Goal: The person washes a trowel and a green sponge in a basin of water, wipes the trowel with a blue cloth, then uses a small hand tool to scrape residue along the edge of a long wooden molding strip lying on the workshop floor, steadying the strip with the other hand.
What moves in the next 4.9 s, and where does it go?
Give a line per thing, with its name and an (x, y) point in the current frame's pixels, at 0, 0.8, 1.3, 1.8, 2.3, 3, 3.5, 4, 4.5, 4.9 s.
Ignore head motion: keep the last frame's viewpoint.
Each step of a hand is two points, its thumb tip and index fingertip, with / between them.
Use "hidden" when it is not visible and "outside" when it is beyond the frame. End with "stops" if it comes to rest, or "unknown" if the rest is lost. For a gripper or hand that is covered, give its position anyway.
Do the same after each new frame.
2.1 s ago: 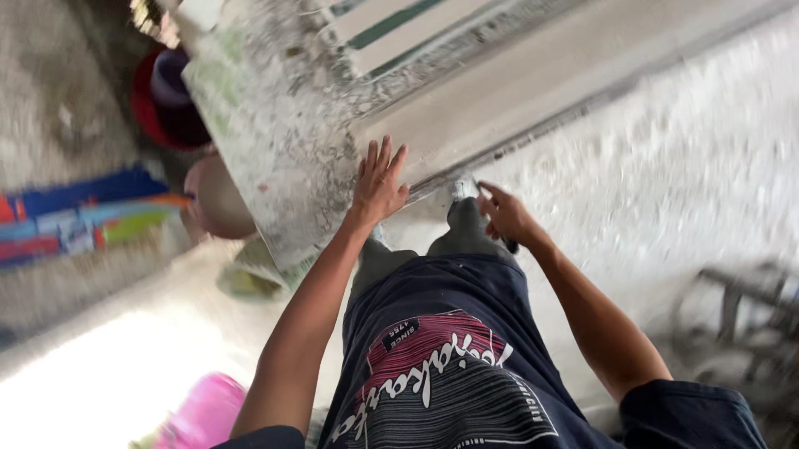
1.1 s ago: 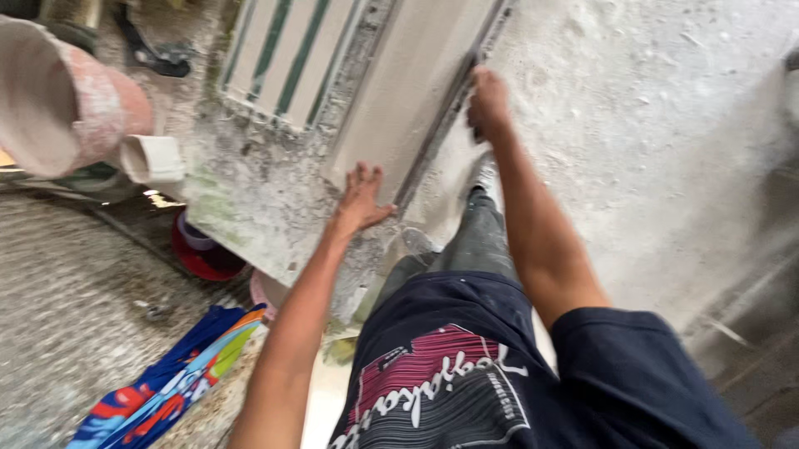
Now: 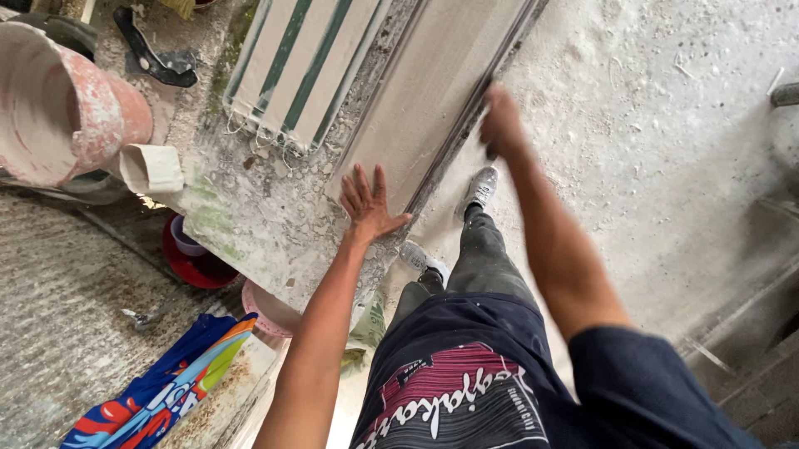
small metal scraper with dark handle: (492, 120) (525, 68) (521, 74) (490, 123) (502, 93) outside outside (511, 73) outside outside
left hand: (426, 215)/(378, 145) (438, 193)/(399, 121) (437, 194)/(395, 128) (460, 136)/(416, 66) (474, 137)/(423, 64) (470, 135)/(426, 61) (468, 135)/(425, 59) (493, 96)/(455, 12) stops
right hand: (487, 76)/(478, 92) (519, 18)/(505, 49) (515, 31)/(502, 60) (489, 77)/(480, 97) (506, 51)/(500, 54) outside outside (523, 22)/(525, 18) outside outside

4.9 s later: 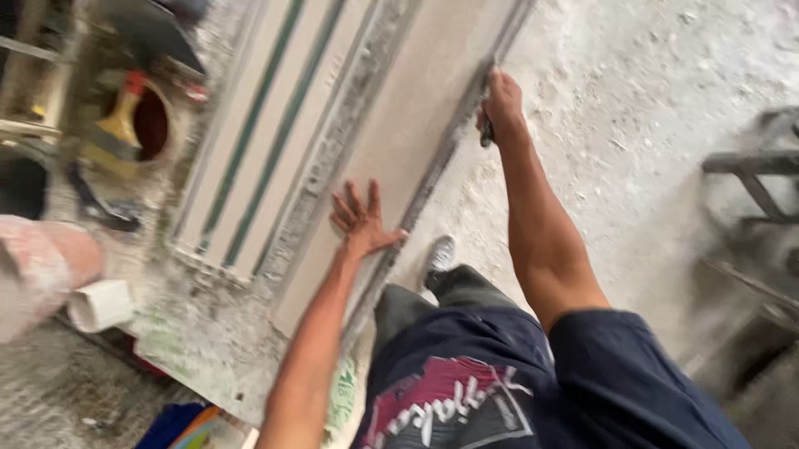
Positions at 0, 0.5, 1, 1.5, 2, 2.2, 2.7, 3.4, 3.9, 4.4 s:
small metal scraper with dark handle: (489, 106) (498, 85) (509, 70) (489, 101) (476, 139) (475, 136) (475, 131) (471, 144) (544, 16) (553, 11)
left hand: (415, 234)/(374, 166) (413, 235)/(373, 168) (411, 236)/(371, 170) (409, 237)/(372, 170) (408, 238)/(372, 173) (408, 237)/(373, 172) (409, 236)/(372, 169) (439, 170)/(415, 120) (432, 168)/(415, 119) (427, 176)/(409, 125)
right hand: (484, 67)/(472, 81) (479, 51)/(483, 51) (506, 14)/(494, 50) (513, 59)/(483, 78) (489, 99)/(473, 114) (490, 112)/(465, 116) (494, 91)/(474, 97) (475, 98)/(465, 104) outside outside

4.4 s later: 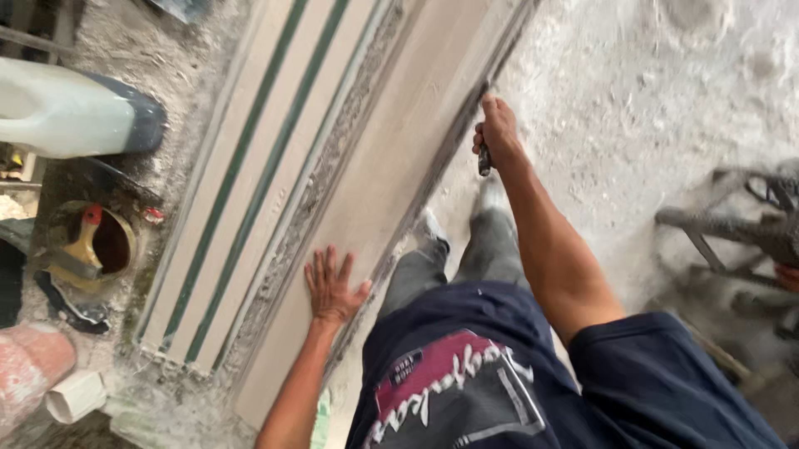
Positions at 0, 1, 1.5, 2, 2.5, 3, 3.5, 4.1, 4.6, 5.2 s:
small metal scraper with dark handle: (486, 132) (492, 111) (539, 27) (542, 18) (496, 103) (534, 41) outside outside outside outside
left hand: (372, 279)/(352, 241) (417, 205)/(398, 143) (414, 205)/(393, 140) (418, 203)/(395, 137) (455, 139)/(429, 78) (464, 123)/(437, 51) (487, 82)/(468, 1) (478, 85)/(461, 5) (507, 42)/outside (491, 64)/outside
right hand: (483, 86)/(473, 99) (491, 72)/(489, 72) outside outside (497, 59)/(493, 58) outside outside outside outside outside

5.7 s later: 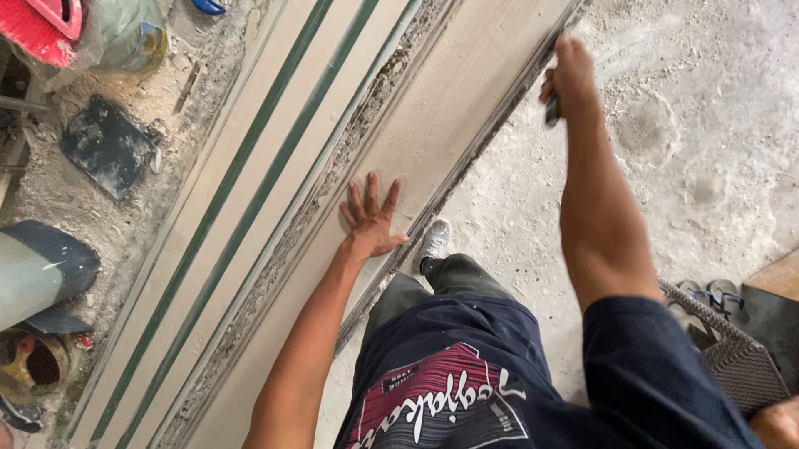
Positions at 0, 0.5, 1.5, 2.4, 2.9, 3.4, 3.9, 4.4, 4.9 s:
small metal scraper with dark handle: (557, 81) (456, 206) outside (589, 30) outside outside outside outside outside
left hand: (407, 240)/(397, 179) (409, 239)/(400, 178) (486, 136)/(463, 61) (519, 89)/(501, 5) (518, 100)/(500, 12) (517, 106)/(493, 28) (587, 9)/outside (589, 8)/outside (577, 16)/outside
right hand: (560, 29)/(548, 37) (467, 164)/(462, 164) outside outside outside outside outside outside outside

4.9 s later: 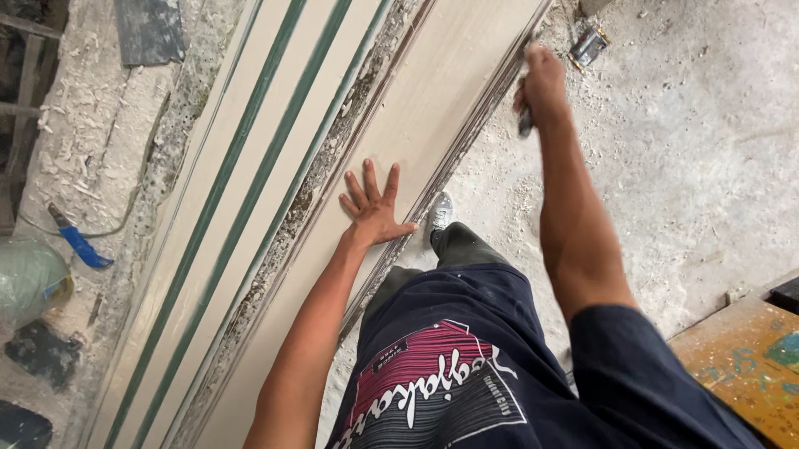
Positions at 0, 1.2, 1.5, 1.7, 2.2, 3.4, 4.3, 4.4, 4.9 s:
small metal scraper with dark handle: (528, 92) (529, 71) (360, 155) (303, 203) (264, 225) (368, 27) (275, 130) (254, 169) (227, 212)
left hand: (414, 230)/(393, 164) (414, 194)/(379, 146) (339, 257)/(290, 254) (336, 290)/(284, 281) (331, 281)/(283, 271) (338, 214)/(291, 232) (325, 238)/(286, 245) (319, 251)/(283, 255) (262, 336)/(228, 360)
right hand: (531, 40)/(519, 54) (524, 20)/(517, 32) (351, 161)/(338, 155) (288, 223)/(282, 218) (266, 238)/(265, 229) (359, 51)/(349, 38) (287, 147)/(276, 161) (264, 182)/(256, 196) (240, 234)/(229, 229)

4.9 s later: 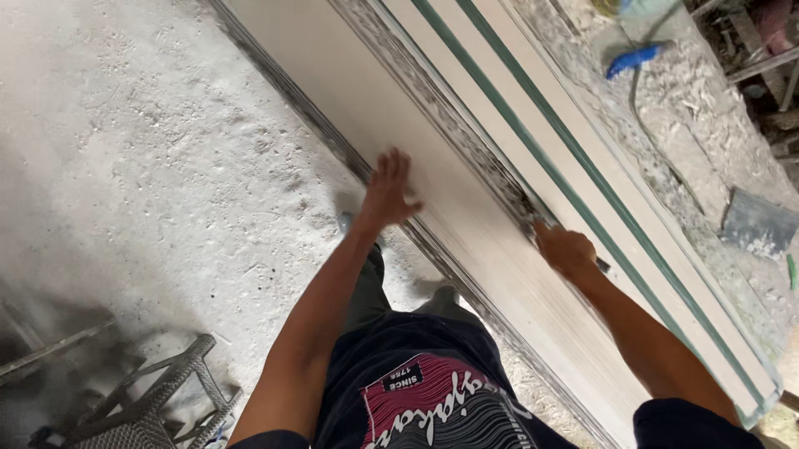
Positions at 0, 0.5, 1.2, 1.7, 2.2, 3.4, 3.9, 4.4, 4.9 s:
small metal scraper with dark handle: (568, 244) (530, 201) (392, 30) outside outside outside outside outside outside
left hand: (424, 203)/(408, 151) (414, 226)/(414, 173) (395, 190)/(393, 157) (238, 44)/(235, 35) outside outside outside outside outside
right hand: (542, 242)/(541, 222) (514, 195)/(529, 196) (378, 26)/(392, 19) outside outside outside outside outside outside

